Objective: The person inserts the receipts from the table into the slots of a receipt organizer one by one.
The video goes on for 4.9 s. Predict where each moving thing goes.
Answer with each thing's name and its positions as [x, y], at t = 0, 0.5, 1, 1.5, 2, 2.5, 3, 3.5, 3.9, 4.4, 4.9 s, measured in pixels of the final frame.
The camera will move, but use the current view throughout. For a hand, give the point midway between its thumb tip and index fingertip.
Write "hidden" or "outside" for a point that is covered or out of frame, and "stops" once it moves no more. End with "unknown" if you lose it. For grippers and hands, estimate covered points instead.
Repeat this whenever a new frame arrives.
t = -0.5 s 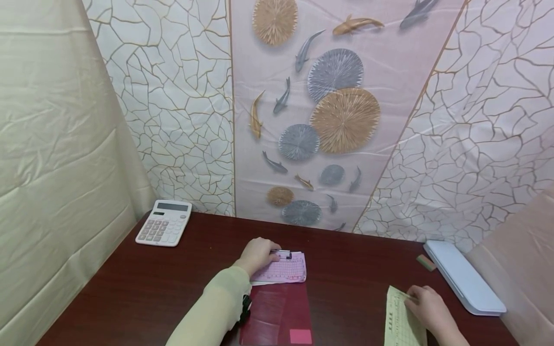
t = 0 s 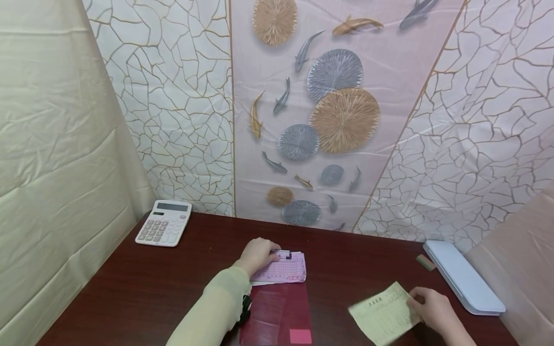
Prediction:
yellow paper receipt: [385, 313] [374, 303] [364, 296] [352, 288] [335, 283] [317, 282] [298, 279] [283, 277] stops
right hand: [410, 299] [404, 297] [396, 290] [383, 284] [366, 281] [348, 279] [327, 275] [312, 274] [305, 271] stops

